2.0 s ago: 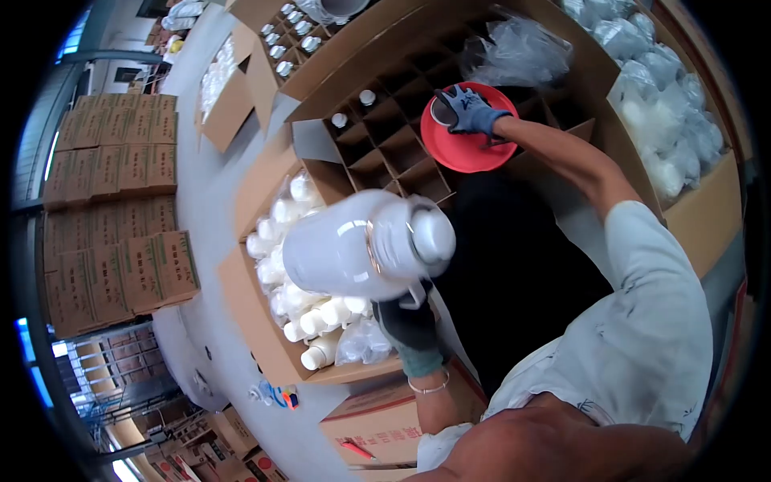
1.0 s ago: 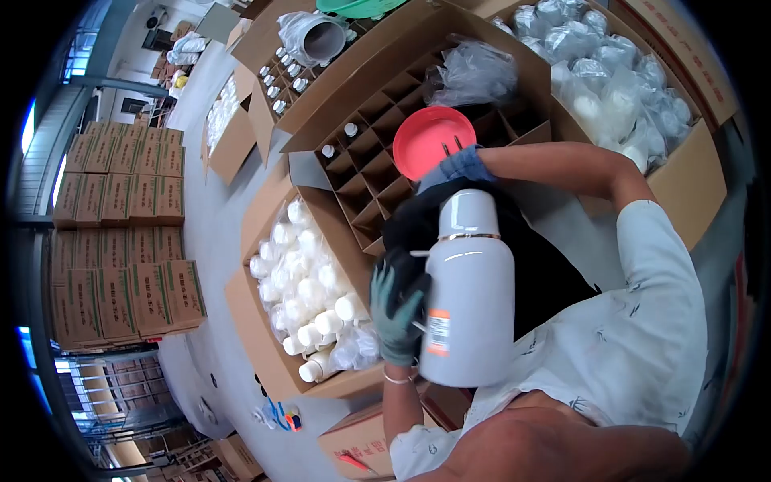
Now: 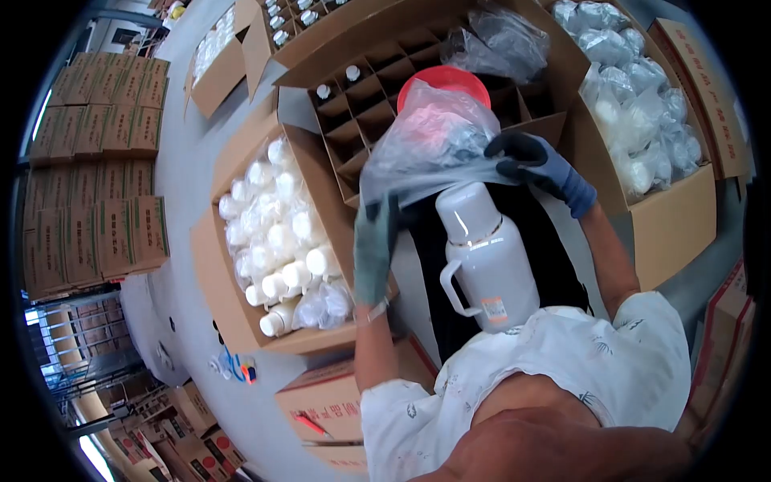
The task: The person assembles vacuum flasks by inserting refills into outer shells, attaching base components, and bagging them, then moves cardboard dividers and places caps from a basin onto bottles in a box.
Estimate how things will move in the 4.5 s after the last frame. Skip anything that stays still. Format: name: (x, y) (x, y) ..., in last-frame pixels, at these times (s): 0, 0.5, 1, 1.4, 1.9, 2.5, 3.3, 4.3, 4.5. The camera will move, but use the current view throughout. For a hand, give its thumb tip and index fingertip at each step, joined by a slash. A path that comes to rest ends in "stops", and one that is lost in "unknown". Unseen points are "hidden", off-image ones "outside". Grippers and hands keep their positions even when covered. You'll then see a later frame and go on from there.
lavender vacuum flask: (492, 272) (492, 272) (479, 284) (465, 282) (261, 346) (286, 318) stops
lavender cup lid: (467, 212) (467, 212) (447, 235) hidden hidden hidden hidden hidden hidden
clear plastic bag: (428, 145) (476, 210) (453, 241) (456, 265) (261, 345) (286, 318) stops
white flask shell with handle: (284, 318) (284, 318) (284, 318) (284, 318) (284, 318) (284, 318) (284, 318) (235, 312) (307, 234)
white cup lid: (271, 324) (271, 324) (271, 324) (271, 324) (271, 324) (271, 324) (296, 286) (442, 93) (442, 93)
left hand: (393, 196)/(396, 194) (455, 336)/(435, 314) (470, 330)/(453, 306) (420, 318)/(409, 305) (275, 363)/(273, 358) (263, 335)/(256, 333) (264, 309)/(272, 289) (234, 354)/(222, 357) (290, 322)/(279, 306)
right hand: (502, 170)/(493, 156) (534, 293)/(527, 280) (538, 322)/(535, 309) (544, 325)/(535, 315) (361, 280)/(339, 275) (345, 254)/(327, 250) (296, 310)/(259, 297) (354, 167)/(322, 141) (289, 213)/(269, 170)

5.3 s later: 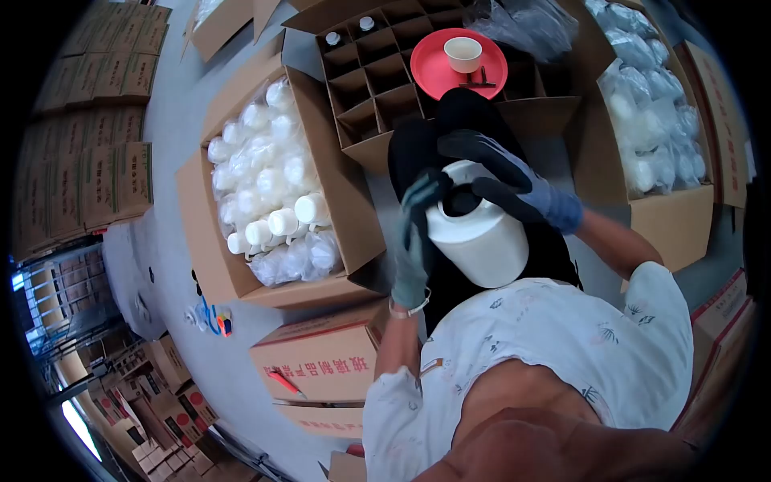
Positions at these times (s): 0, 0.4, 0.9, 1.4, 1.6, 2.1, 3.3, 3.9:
white flask shell with handle: (482, 239) (474, 230) (473, 225) (442, 250) (475, 254) (466, 229) (452, 226) (452, 226)
white flask base with black centre: (464, 202) (461, 187) (451, 184) (416, 206) (458, 209) (443, 184) (391, 136) (346, 85)
left hand: (423, 209)/(439, 182) (417, 185)/(422, 164) (400, 176)/(399, 152) (370, 207)/(390, 189) (393, 202)/(425, 187) (364, 173)/(364, 147) (365, 152)/(377, 124) (325, 101)/(340, 98)
right hand: (477, 195)/(453, 160) (498, 154)/(468, 136) (478, 144)/(462, 117) (498, 152)/(473, 131) (476, 115)/(444, 106) (470, 224)/(451, 186) (419, 119)/(401, 94) (346, 47)/(352, 53)

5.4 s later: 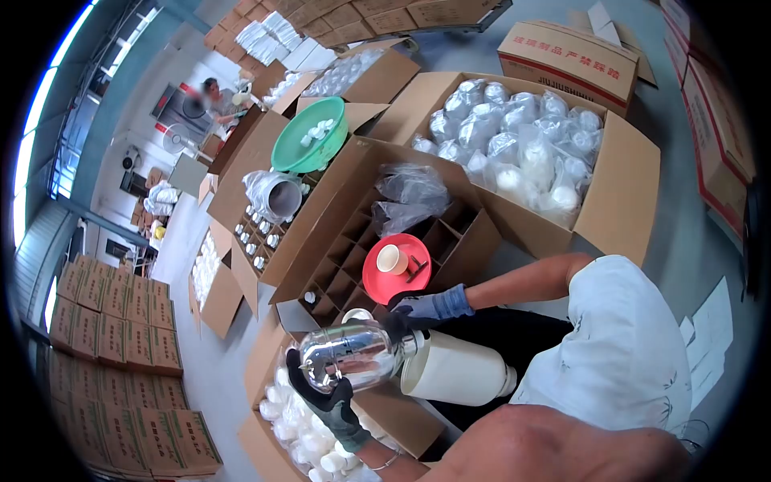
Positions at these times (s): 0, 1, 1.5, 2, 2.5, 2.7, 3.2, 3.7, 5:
white flask shell with handle: (455, 369) (420, 403) (415, 389) (402, 390) (460, 370) (460, 370) (460, 370) (460, 370) (502, 366)
white flask base with black centre: (358, 317) (358, 317) (358, 317) (358, 317) (355, 326) (326, 343) (341, 324) (339, 320) (498, 344)
silver glass refill: (352, 355) (404, 374) (399, 361) (419, 364) (435, 367) (435, 367) (435, 367) (435, 367) hidden
left hand: (347, 383)/(291, 356) (410, 399)/(382, 390) (421, 416)/(405, 409) (357, 400)/(351, 394) (393, 368)/(381, 356) (318, 373)/(317, 366) (351, 338)/(336, 322) (379, 325)/(330, 319) (459, 365)/(449, 358)
right hand: (394, 333)/(392, 333) (422, 403)/(354, 376) (397, 398)/(354, 368) (449, 367)/(424, 352) (360, 330)/(344, 333) (340, 345)/(316, 343) (372, 335)/(346, 326) (352, 332)/(327, 312) (486, 349)/(458, 340)

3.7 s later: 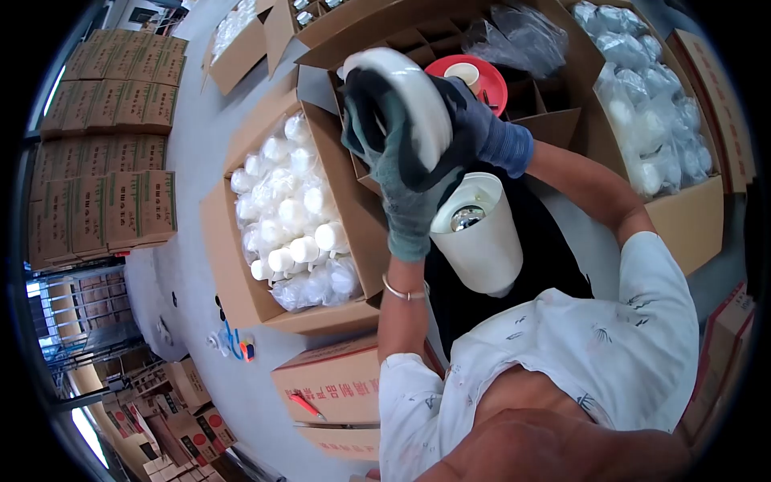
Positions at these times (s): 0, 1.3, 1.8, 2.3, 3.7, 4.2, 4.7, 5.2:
white flask shell with handle: (479, 239) (512, 271) (494, 293) (500, 243) (365, 242) (379, 225) (393, 192) (391, 215)
white flask base with black centre: (404, 106) (551, 261) (518, 290) (554, 223) (358, 190) (379, 175) (414, 141) (406, 174)
two-pronged metal wrench: (481, 105) (481, 105) (481, 105) (481, 105) (474, 110) (388, 112) (404, 108) (418, 174)
left hand: (462, 144)/(397, 97) (479, 240)/(472, 224) (470, 254)/(482, 247) (447, 234)/(454, 215) (318, 236)/(330, 223) (330, 211)/(342, 203) (334, 216)/(338, 196) (337, 199)/(354, 200)
right hand: (413, 131)/(391, 87) (543, 259)/(519, 223) (528, 321)/(492, 279) (553, 204)/(535, 156) (472, 108)/(468, 96) (411, 119)/(390, 98) (393, 115)/(375, 108) (426, 175)/(400, 175)

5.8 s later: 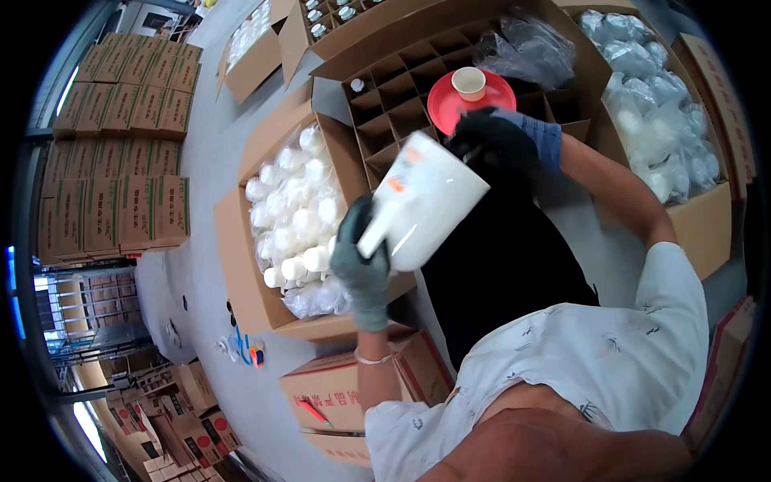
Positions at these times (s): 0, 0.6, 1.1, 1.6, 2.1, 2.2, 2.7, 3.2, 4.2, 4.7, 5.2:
white flask shell with handle: (424, 202) (362, 159) (372, 125) (482, 268) (503, 272) stops
white cup lid: (469, 83) (465, 84) (460, 121) (500, 177) (476, 209) stops
two-pronged metal wrench: (472, 152) (490, 122) stops
clear plastic bag: hidden hidden hidden hidden (713, 156) (713, 156) (710, 161) (670, 86) (434, 133) (469, 174) (498, 255)
left hand: (372, 228)/(363, 202) (392, 205)/(394, 191) (402, 167)/(394, 158) (457, 216)/(452, 189) (428, 279)/(425, 253) (440, 265)/(429, 236) (407, 219)/(404, 204) (420, 128)/(419, 108) (385, 176)/(404, 169) (436, 264)/(431, 239) (430, 296)/(423, 268)
right hand: (466, 140)/(457, 142) (466, 104)/(470, 77) (456, 133)/(451, 79) (435, 154)/(429, 167) (601, 118)/(603, 110) (668, 139)/(672, 135) (697, 165)/(693, 161) (578, 62)/(546, 42) (490, 119)/(486, 96) (525, 222)/(531, 185) (566, 305)/(561, 285)

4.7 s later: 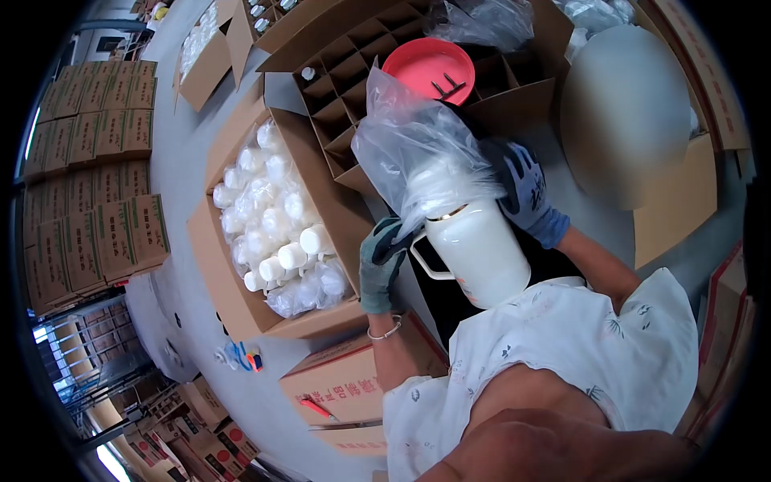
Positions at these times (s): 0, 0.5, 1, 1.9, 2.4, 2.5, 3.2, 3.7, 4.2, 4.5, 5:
white flask shell with handle: (478, 249) (478, 249) (471, 242) (443, 219) (564, 87) (564, 85) (657, 106) (660, 124) (660, 124) hidden hidden
white cup lid: (441, 188) (441, 188) (444, 179) (395, 144) (518, 43) (518, 45) (628, 56) hidden hidden hidden hidden
clear plastic bag: (422, 151) (468, 231) (466, 222) (429, 202) (569, 78) (569, 79) (657, 96) (664, 123) (664, 123) hidden hidden
clear plastic bag: hidden hidden (654, 132) (530, 51) (510, 60) stops
lavender flask shell: (658, 133) (658, 133) (658, 133) (658, 133) (654, 132) (654, 131) hidden (650, 119) (486, 230) (447, 211) (405, 223)
left hand: (404, 248)/(395, 223) (400, 283)/(390, 254) (413, 249)/(414, 244) (414, 237)/(410, 229) (539, 140)/(537, 118) (542, 142)/(541, 119) (654, 120)/(652, 118) (620, 149)/(620, 118) (423, 161)/(440, 152) (375, 192)/(383, 173) (323, 245)/(334, 217)
right hand: (493, 192)/(494, 152) (549, 274)/(541, 253) (656, 153)/(670, 144) (609, 91)/(606, 75) (644, 129)/(645, 131) (644, 127)/(645, 130) unknown

